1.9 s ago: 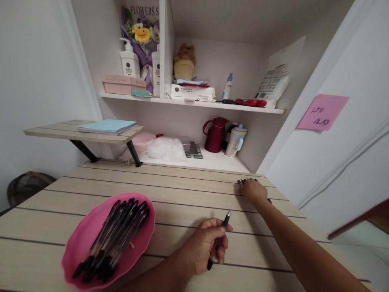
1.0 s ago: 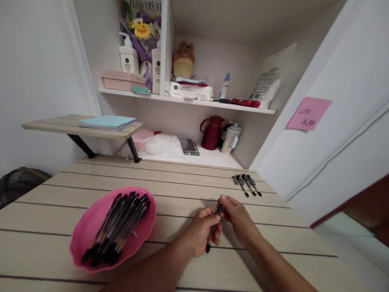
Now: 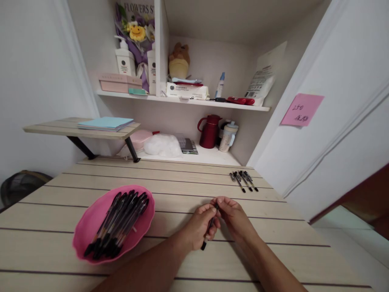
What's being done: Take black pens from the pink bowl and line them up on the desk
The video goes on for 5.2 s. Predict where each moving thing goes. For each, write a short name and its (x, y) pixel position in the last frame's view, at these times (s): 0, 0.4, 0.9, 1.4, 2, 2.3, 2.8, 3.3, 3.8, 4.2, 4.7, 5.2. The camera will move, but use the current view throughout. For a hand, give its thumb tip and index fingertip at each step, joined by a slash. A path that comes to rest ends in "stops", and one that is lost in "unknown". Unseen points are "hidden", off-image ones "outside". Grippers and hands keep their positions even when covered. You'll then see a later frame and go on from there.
black pen: (210, 225) (210, 225) (210, 225) (211, 226) (212, 227) (213, 227) (208, 214) (206, 208) (199, 208) (224, 184) (233, 181) (233, 181)
left hand: (218, 208)/(218, 214) (218, 207)/(218, 215) (217, 209)/(218, 216) (218, 212)/(219, 217) (218, 212)/(220, 219) (217, 213)/(220, 219) (204, 198)/(208, 202) (200, 195)/(203, 195) (197, 195)/(202, 193) (198, 195)/(203, 194) (202, 197)/(205, 195) (202, 196)/(206, 195)
right hand: (218, 199)/(215, 205) (221, 199)/(216, 204) (219, 199)/(216, 203) (238, 191)/(239, 192) (237, 183)/(236, 184) (236, 183)/(237, 183) (224, 195)/(226, 206) (210, 221)/(216, 225) (206, 220)/(208, 223) (229, 195)/(228, 198) (239, 189)/(236, 189) (235, 192)/(234, 191)

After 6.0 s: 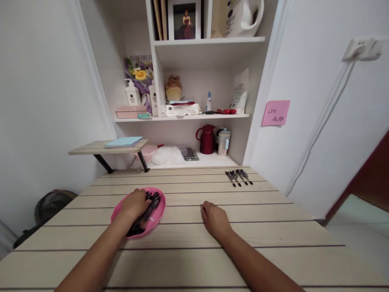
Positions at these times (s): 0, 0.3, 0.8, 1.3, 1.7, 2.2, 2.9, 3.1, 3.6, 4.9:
black pen: hidden hidden (158, 194) (209, 222) (210, 221) (211, 221) (209, 219) (209, 218) (210, 213) (208, 212)
clear and black pen cap: hidden hidden (162, 188) (213, 207) (213, 206) (215, 203) (229, 186) (226, 177) (220, 172) (219, 175)
left hand: (150, 198)/(147, 197) (147, 205)/(143, 204) (162, 198)/(160, 199) (219, 213)/(216, 211) (219, 212)/(217, 209) (218, 212)/(217, 215) (212, 210)/(215, 211) (212, 208)/(215, 209) (211, 207)/(215, 208) (211, 201)/(212, 205)
right hand: (204, 209)/(205, 212) (204, 212)/(205, 214) (201, 211)/(204, 216) (213, 195)/(209, 202) (214, 193)/(211, 202) (216, 192)/(212, 197) (225, 190)/(225, 191) (226, 183)/(228, 184) (224, 174)/(223, 174) (212, 189)/(209, 194)

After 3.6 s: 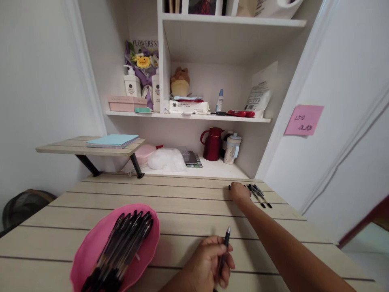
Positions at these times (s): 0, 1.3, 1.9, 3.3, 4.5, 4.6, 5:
black pen: (222, 258) (221, 258) (221, 259) (221, 261) (209, 235) (208, 234) (230, 200)
left hand: (225, 249)/(230, 248) (226, 240)/(227, 245) (226, 244)/(227, 247) (225, 243)/(228, 248) (206, 225)/(207, 225) (204, 223)/(206, 222) (204, 222)/(212, 221)
right hand: (235, 190)/(232, 190) (228, 222)/(222, 227) (229, 224)/(222, 227) (242, 202)/(242, 203) (218, 263)/(220, 269) (219, 254)/(219, 261) (235, 208)/(235, 211)

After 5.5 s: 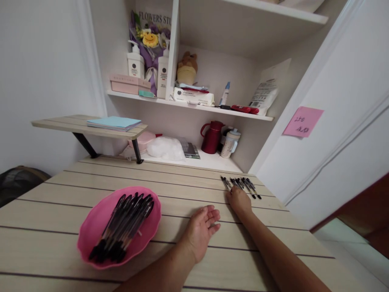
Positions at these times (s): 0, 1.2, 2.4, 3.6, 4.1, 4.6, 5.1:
black pen: hidden hidden (197, 236) (207, 245) (206, 237) stops
clear and black pen cap: hidden hidden (208, 209) (226, 204) (225, 183) (220, 180) (222, 181)
left hand: (206, 208)/(212, 208) (208, 210)/(214, 215) (207, 218)/(203, 221) (214, 226)/(218, 229) (210, 218)/(214, 220) stops
right hand: (230, 194)/(231, 194) (220, 199)/(220, 201) (216, 206)/(198, 212) (222, 199)/(217, 204) (224, 188)/(225, 191) (221, 182)/(222, 182) (232, 190)/(233, 194)

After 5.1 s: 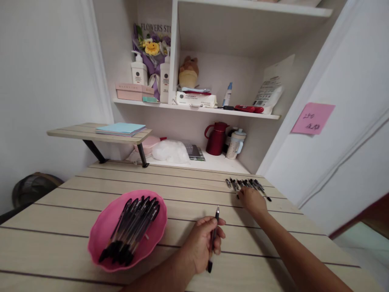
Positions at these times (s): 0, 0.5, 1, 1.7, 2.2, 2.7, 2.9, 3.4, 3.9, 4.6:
right hand: (239, 192)/(241, 196) (236, 194)/(241, 196) (239, 194)/(242, 196) (241, 195)/(245, 197) (250, 197)/(250, 199) (247, 199)/(248, 200) (232, 195)/(236, 203) (216, 204)/(214, 216) (219, 205)/(218, 216) (220, 205)/(213, 213)

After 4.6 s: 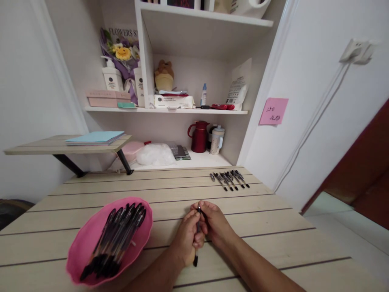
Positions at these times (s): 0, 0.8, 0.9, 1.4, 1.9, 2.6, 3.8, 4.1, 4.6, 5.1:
black pen: (198, 235) (197, 239) (197, 239) (197, 238) (197, 238) (200, 235) (198, 238) (198, 238) (190, 223) (206, 189)
left hand: (202, 212)/(202, 216) (204, 213)/(203, 218) (203, 213)/(203, 217) (202, 214)/(202, 218) (202, 214)/(203, 222) (205, 218)/(206, 225) (202, 216)/(205, 223) (202, 216)/(205, 223) (185, 205)/(186, 208) (184, 204)/(192, 202)
right hand: (200, 200)/(195, 209) (198, 204)/(196, 212) (200, 203)/(195, 210) (199, 204)/(197, 211) (201, 203)/(199, 210) (208, 196)/(205, 197) (217, 186)/(218, 187) (216, 183)/(218, 186) (197, 235)/(204, 244) (213, 197)/(212, 200)

